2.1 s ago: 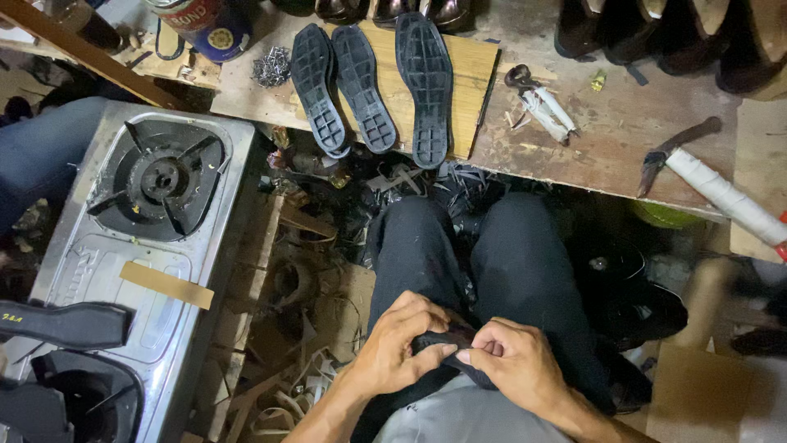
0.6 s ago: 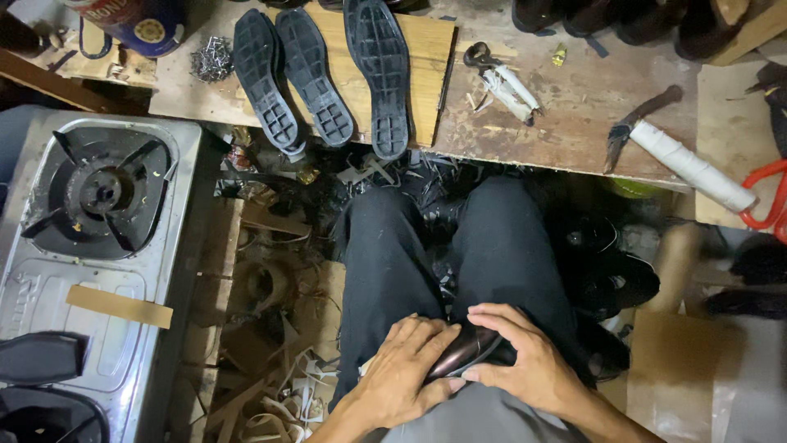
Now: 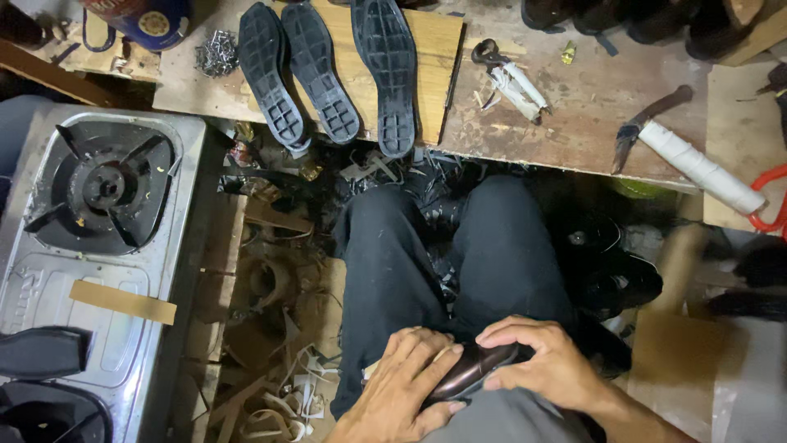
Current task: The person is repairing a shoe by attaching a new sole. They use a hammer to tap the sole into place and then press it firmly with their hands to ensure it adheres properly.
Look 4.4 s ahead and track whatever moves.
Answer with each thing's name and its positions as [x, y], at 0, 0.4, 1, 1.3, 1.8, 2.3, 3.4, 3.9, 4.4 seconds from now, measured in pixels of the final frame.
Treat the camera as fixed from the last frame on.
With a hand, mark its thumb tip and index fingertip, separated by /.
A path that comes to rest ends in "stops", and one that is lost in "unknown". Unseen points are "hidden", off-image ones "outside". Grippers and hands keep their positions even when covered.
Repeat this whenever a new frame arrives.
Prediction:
glossy brown shoe with black sole on a wooden last: [465, 369] [462, 359] [449, 242] [441, 247] [453, 249] [463, 251] [461, 258] [470, 300] [450, 320]
left hand: [457, 409]/[456, 347] [451, 398]/[454, 337] [411, 266]/[413, 230] [400, 270]/[400, 241] [433, 282]/[436, 245] [429, 285]/[429, 250] [446, 292]/[432, 256] [437, 277]/[440, 220] [437, 231]/[445, 211]
right hand: [494, 386]/[482, 345] [497, 347]/[487, 321] [499, 270]/[477, 215] [477, 263]/[475, 238] [473, 268]/[488, 259] [494, 271]/[489, 232] [461, 289]/[456, 253] [482, 257]/[476, 246] [655, 132]/[657, 103]

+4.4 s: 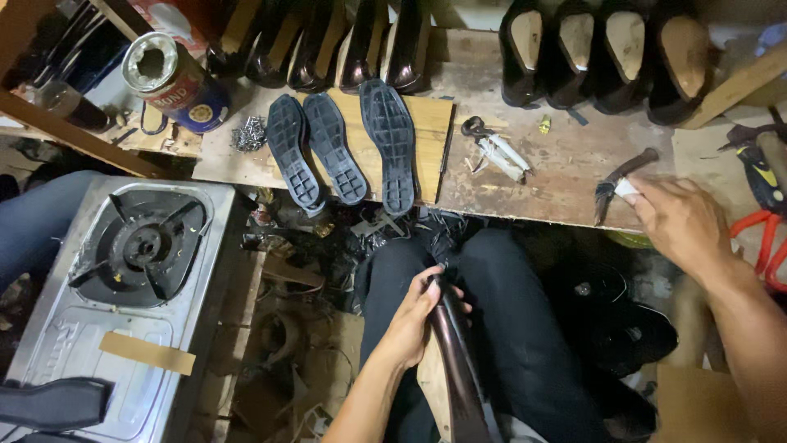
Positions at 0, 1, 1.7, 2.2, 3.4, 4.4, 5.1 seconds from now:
glossy brown shoe with black sole on a wooden last: [453, 367] [468, 364] [473, 353] [486, 345] [537, 388] [457, 311] [454, 313]
hammer with white wrapped handle: [658, 207] [553, 390] [549, 337] [600, 396] [617, 405] outside [553, 391]
left hand: [437, 280]/[444, 262] [472, 292]/[454, 267] [499, 327]/[453, 268] [514, 359]/[492, 311] [557, 436]/[523, 317] [447, 318]/[481, 331] [449, 327]/[486, 345]
right hand: [626, 188]/[625, 163] [525, 348]/[519, 338] [506, 298]/[500, 298] [546, 379]/[535, 347] [568, 406]/[558, 345] [514, 415]/[514, 388] [505, 362]/[503, 349]

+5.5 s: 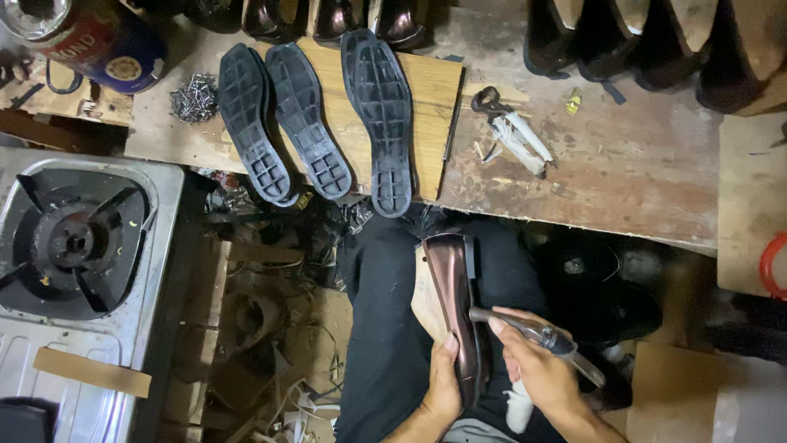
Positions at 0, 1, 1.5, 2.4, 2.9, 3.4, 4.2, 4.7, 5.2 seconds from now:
glossy brown shoe with black sole on a wooden last: [450, 313] [470, 359] [464, 346] [468, 351] [476, 434] outside [438, 332] [454, 327] [453, 328]
hammer with white wrapped handle: [539, 362] [564, 370] [563, 364] [589, 363] outside [607, 441] [526, 423] [571, 399] [553, 379]
left hand: [449, 333]/[474, 337] [462, 312]/[457, 277] [468, 316]/[458, 286] [471, 350]/[461, 310] outside/[481, 419] outside/[477, 434] [414, 351]/[444, 342] [458, 356]/[452, 329] [457, 360]/[454, 334]
right hand: [497, 326]/[494, 314] [535, 332]/[519, 315] [518, 340]/[515, 331] [550, 348]/[524, 323] outside/[532, 417] outside/[524, 416] outside/[489, 416] [519, 378]/[507, 362] [517, 358]/[507, 358]

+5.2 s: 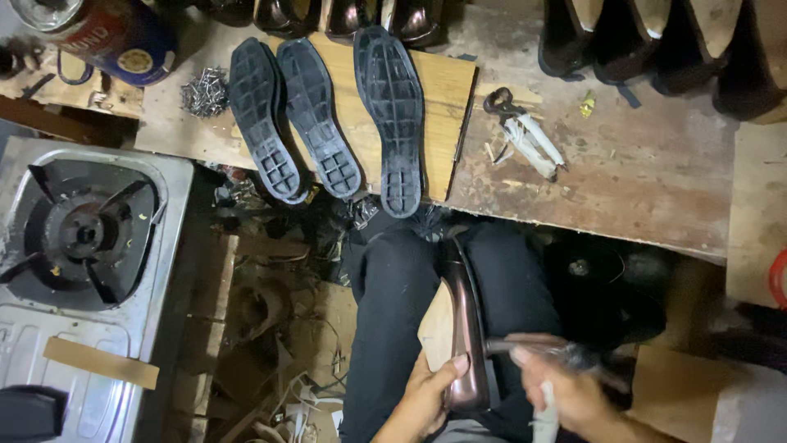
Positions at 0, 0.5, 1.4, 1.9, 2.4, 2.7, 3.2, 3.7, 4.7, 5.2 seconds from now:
glossy brown shoe with black sole on a wooden last: [457, 327] [461, 326] [458, 326] [455, 298] [471, 275] [460, 283] [466, 273] [477, 268] [474, 274] [470, 283]
hammer with white wrapped handle: [556, 381] [537, 343] [582, 429] [548, 410] outside [543, 341] [534, 334] outside [554, 323] outside
left hand: [461, 359]/[458, 334] [462, 355]/[457, 326] [459, 358]/[462, 329] [422, 367]/[415, 293] [418, 277]/[420, 254] [423, 281]/[423, 259] [454, 304]/[446, 239] [466, 313]/[463, 232] [468, 316]/[467, 241] [427, 316]/[412, 258]
right hand: [520, 359]/[511, 359] [498, 303]/[496, 312] [530, 412]/[527, 391] [521, 409]/[528, 361] outside [534, 366]/[536, 340] [513, 332]/[525, 313] [625, 432]/[621, 380] [531, 327]/[551, 314] [631, 420]/[638, 367]

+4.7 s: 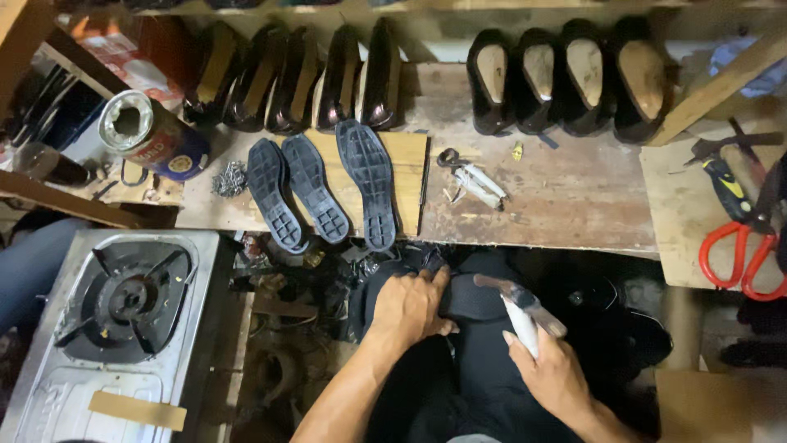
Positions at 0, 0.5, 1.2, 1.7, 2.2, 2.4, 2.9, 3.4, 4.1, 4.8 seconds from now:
glossy brown shoe with black sole on a wooden last: [453, 295] [447, 301] [448, 301] [439, 338] [457, 377] [463, 383] [474, 409] [469, 415] outside [426, 419]
hammer with white wrapped handle: [525, 327] [627, 379] [522, 352] [577, 339] [571, 374] [573, 380] [604, 238] [610, 213] stops
left hand: [452, 334]/[442, 269] [414, 334]/[397, 286] [411, 337]/[396, 289] [404, 331]/[397, 288] [454, 375]/[444, 313] [451, 367]/[466, 317] [484, 436]/[490, 357] outside/[471, 365] outside/[491, 406] outside/[435, 369]
right hand: [512, 339]/[527, 325] [578, 383]/[575, 337] [506, 363]/[517, 349] [554, 362]/[557, 334] [559, 370]/[556, 325] [556, 375]/[549, 339] [577, 234]/[578, 196] [539, 293]/[532, 271] outside/[493, 415] [566, 267]/[576, 237]

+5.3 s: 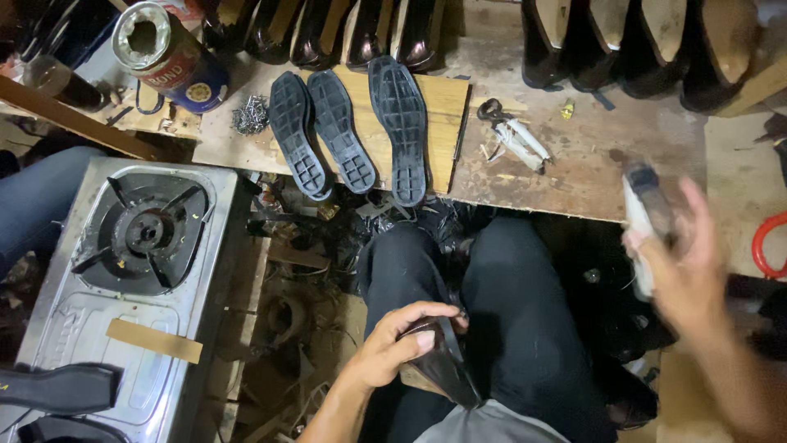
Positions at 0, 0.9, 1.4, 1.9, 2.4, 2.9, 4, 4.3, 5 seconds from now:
glossy brown shoe with black sole on a wooden last: [438, 364] [447, 362] [430, 326] [478, 312] [470, 328] [472, 326] [491, 215] [493, 60] [487, 14]
hammer with white wrapped handle: [644, 228] [570, 347] [693, 182] [700, 195] stops
left hand: [430, 339]/[455, 313] [449, 339]/[466, 321] [330, 286]/[362, 266] [384, 289]/[410, 273] [463, 360]/[472, 289] [464, 348]/[471, 287] [442, 288]/[436, 240] [401, 261]/[398, 249] [402, 252]/[403, 241]
right hand: [629, 235]/[650, 193] [516, 346]/[524, 341] [655, 173]/[668, 134] [534, 321]/[536, 270] [535, 287]/[512, 262] [517, 295]/[506, 272] [487, 278]/[514, 203] [471, 67]/[501, 17] outside

